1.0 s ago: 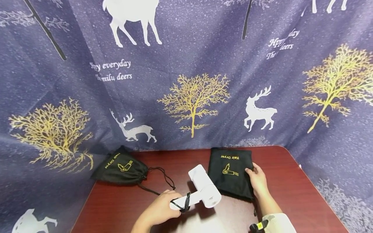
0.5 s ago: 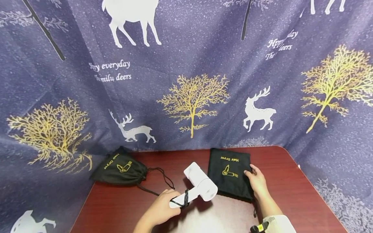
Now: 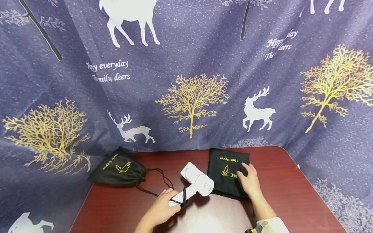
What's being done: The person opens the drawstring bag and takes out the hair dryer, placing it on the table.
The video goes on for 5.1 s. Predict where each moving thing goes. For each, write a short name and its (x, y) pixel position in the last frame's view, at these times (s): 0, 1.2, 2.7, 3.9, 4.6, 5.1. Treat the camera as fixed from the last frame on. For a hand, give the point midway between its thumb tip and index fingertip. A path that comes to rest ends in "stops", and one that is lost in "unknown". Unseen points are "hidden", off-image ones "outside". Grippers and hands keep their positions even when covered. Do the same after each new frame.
white hair dryer: (194, 186) (188, 179) (183, 172) (180, 165) (179, 162) (178, 160)
black drawstring bag: (228, 173) (229, 172) (239, 172) (249, 170) (254, 168) (257, 168)
left hand: (179, 204) (180, 198) (180, 189) (179, 179) (178, 173) (178, 171)
right hand: (240, 168) (218, 180) (234, 181) (244, 179) (249, 178) (253, 177)

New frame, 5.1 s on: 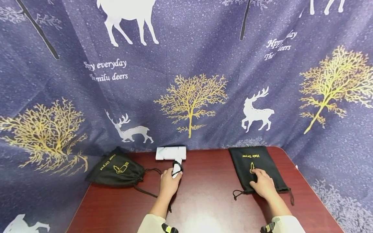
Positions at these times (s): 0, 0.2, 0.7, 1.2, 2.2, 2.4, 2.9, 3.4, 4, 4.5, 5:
left hand: (177, 172) (177, 171) (177, 171) (177, 171) (177, 172) (175, 171) (169, 171) (166, 176) (161, 180) (157, 183) (148, 180)
right hand: (252, 178) (253, 178) (255, 176) (257, 175) (257, 175) (257, 175) (257, 175) (257, 173) (252, 170) (246, 169) (242, 170)

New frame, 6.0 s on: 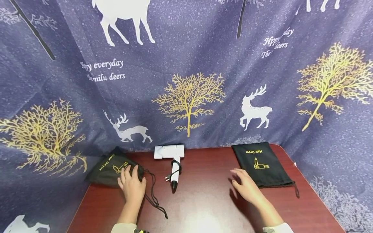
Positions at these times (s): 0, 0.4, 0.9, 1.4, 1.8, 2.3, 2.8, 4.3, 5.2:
black drawstring bag: (115, 169) (116, 169) (116, 168) (116, 168) (116, 169) (116, 169) (116, 169) (122, 171) (133, 172)
left hand: (139, 173) (140, 171) (140, 168) (139, 170) (139, 170) (138, 172) (138, 174) (143, 179) (153, 184)
right hand: (232, 176) (230, 177) (229, 178) (227, 178) (226, 178) (226, 179) (224, 179) (218, 179) (212, 179)

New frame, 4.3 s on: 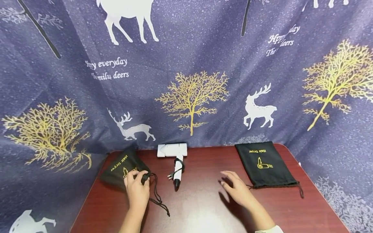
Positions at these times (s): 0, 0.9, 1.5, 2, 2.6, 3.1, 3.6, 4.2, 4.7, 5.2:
black drawstring bag: (126, 169) (136, 170) (144, 170) (154, 170) (166, 173) (174, 175) (182, 177) (190, 178) (197, 180) (201, 179)
left hand: (146, 177) (156, 182) (163, 186) (171, 190) (183, 197) (191, 200) (199, 203) (205, 207) (208, 212) (210, 210)
right hand: (221, 178) (215, 178) (211, 179) (206, 179) (201, 181) (199, 182) (199, 183) (201, 181) (205, 181) (208, 181)

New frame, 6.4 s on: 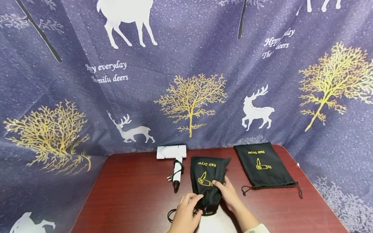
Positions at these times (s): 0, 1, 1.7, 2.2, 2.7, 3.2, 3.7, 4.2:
right hand: (215, 179) (220, 181) (215, 203) (213, 202) (212, 201) (211, 200) stops

